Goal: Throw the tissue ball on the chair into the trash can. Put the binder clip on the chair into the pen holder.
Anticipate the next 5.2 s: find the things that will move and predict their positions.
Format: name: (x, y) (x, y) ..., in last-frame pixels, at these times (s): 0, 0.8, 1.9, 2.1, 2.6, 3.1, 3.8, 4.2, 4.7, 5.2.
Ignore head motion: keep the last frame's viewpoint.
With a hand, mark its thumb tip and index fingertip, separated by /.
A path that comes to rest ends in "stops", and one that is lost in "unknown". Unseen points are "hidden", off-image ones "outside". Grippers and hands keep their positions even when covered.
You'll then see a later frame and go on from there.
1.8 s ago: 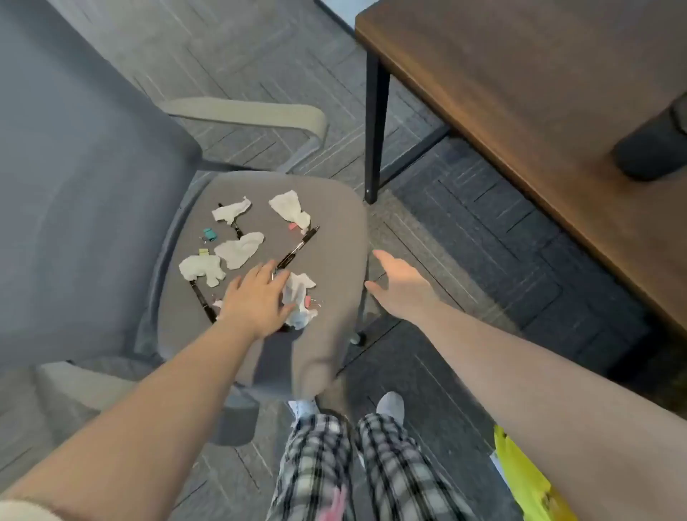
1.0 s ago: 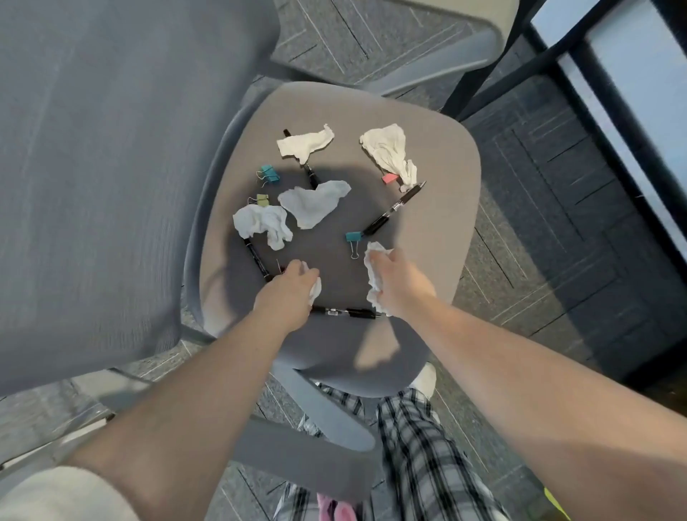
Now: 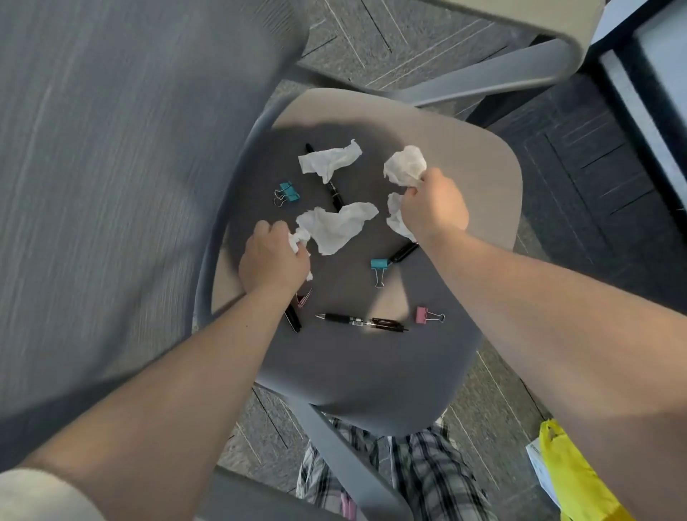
crumpled white tissue: (397, 216) hidden outside outside outside outside hidden hidden hidden hidden
crumpled white tissue: (406, 167) (322, 177) outside outside outside outside hidden hidden hidden hidden
crumpled white tissue: (336, 226) (342, 231) (672, 492) outside outside outside hidden hidden hidden hidden
crumpled white tissue: (330, 160) (340, 181) hidden hidden hidden hidden hidden hidden hidden hidden
left hand: (296, 240)/(281, 237) (334, 246)/(325, 227) (672, 491)/(664, 467) outside outside outside outside outside (639, 461)/(662, 421) (474, 345)/(481, 306)
right hand: (421, 190)/(425, 187) (348, 188)/(347, 175) outside outside outside outside outside outside (631, 465)/(666, 444) (509, 351)/(521, 312)

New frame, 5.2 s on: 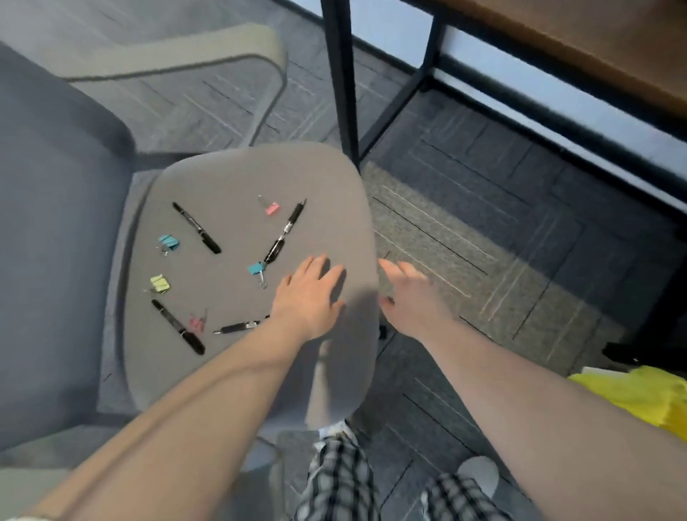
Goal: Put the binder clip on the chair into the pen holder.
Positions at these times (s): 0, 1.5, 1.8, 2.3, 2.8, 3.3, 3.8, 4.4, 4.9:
teal binder clip: (169, 243) (169, 243) (169, 243) (171, 241) (181, 244) (181, 240) (241, 205) (551, 90) outside
pink binder clip: (272, 208) (272, 208) (272, 208) (269, 211) (275, 208) (268, 210) (303, 194) (674, 84) outside
left hand: (343, 299)/(340, 265) (172, 283)/(152, 264) (171, 289)/(169, 276) (167, 244)/(149, 231) (181, 240)/(164, 241) (182, 233)/(166, 239) (245, 200)/(229, 200) (607, 82)/(566, 65) outside
right hand: (382, 294)/(382, 258) (246, 276)/(250, 257) (254, 268)/(252, 260) (256, 214)/(259, 216) (269, 213)/(281, 191) (267, 215)/(267, 198) (300, 195)/(296, 189) outside outside

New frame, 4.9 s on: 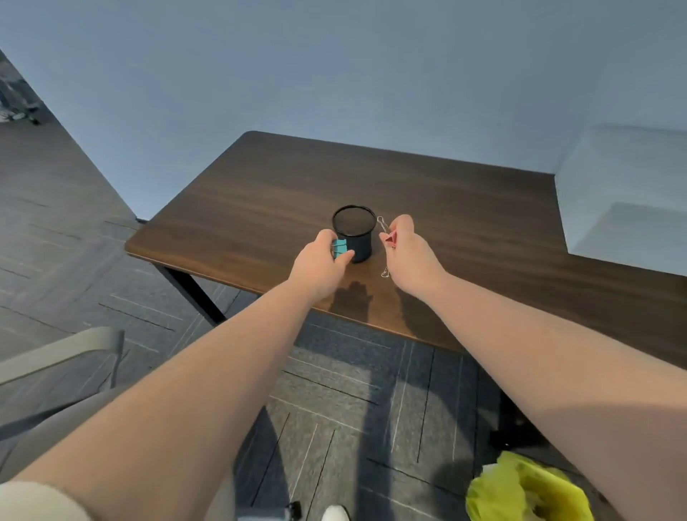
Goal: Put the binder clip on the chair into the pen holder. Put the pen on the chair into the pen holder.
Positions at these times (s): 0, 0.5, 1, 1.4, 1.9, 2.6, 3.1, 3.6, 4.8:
teal binder clip: (339, 247) (344, 194) (357, 210) hidden hidden hidden hidden hidden hidden
pink binder clip: (391, 236) (375, 199) (367, 201) (363, 203) (352, 228) hidden hidden hidden hidden
black retractable pen: outside outside outside outside outside outside outside outside (100, 499)
left hand: (351, 247)/(335, 234) (354, 191)/(341, 190) (359, 209)/(356, 206) (353, 216)/(354, 201) (346, 215)/(348, 198) (304, 266)/(297, 238) (212, 392)/(208, 360) outside outside
right hand: (387, 246)/(390, 228) (371, 200)/(375, 196) (364, 204)/(366, 202) (363, 207)/(363, 201) (355, 214)/(360, 204) (327, 242)/(331, 222) (244, 349)/(240, 326) (141, 495)/(138, 468) (102, 510)/(100, 503)

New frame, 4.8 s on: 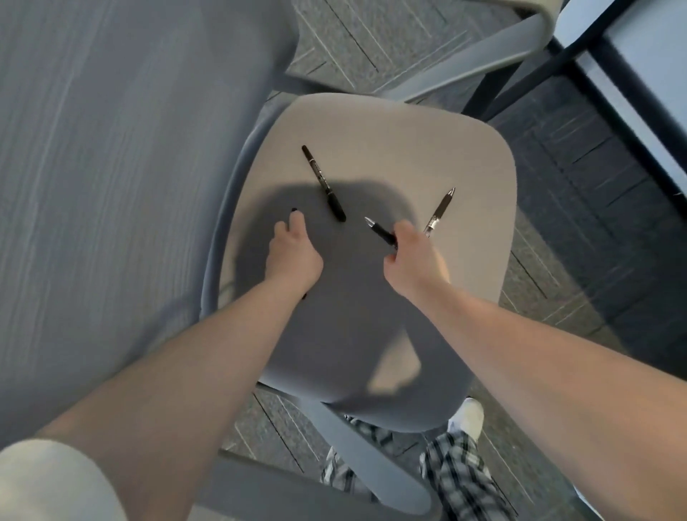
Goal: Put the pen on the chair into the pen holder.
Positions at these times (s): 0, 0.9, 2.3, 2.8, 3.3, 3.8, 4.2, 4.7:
black marker pen: (323, 184) (331, 156) hidden hidden outside outside outside outside
black marker pen: (295, 218) (328, 154) hidden hidden hidden outside outside outside
black retractable pen: (436, 218) (440, 209) outside outside outside outside outside outside
black retractable pen: (384, 234) (437, 208) outside hidden outside outside outside outside
left hand: (300, 249)/(298, 216) (337, 194)/(334, 165) unknown
right hand: (398, 252)/(397, 243) (436, 232)/(446, 219) outside unknown

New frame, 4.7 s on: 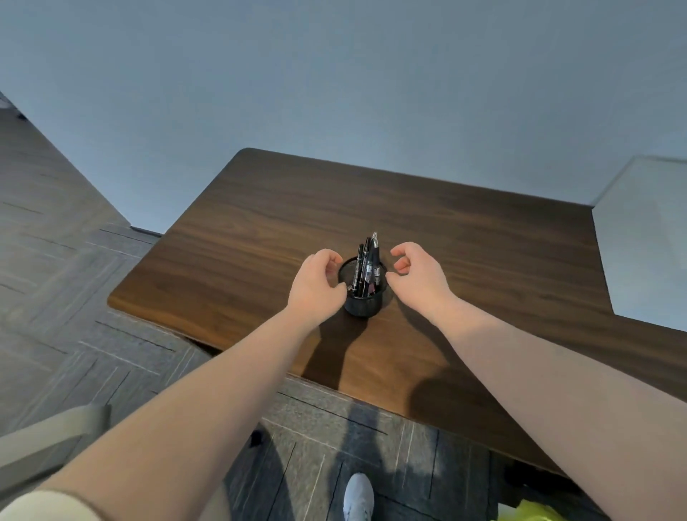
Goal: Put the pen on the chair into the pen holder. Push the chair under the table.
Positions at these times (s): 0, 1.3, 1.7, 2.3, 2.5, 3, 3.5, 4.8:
gray office chair: (48, 440) (48, 440) (48, 440) (48, 440) (48, 440) outside hidden hidden
left hand: (340, 284)/(343, 266) outside unknown
right hand: (389, 270)/(392, 250) outside unknown

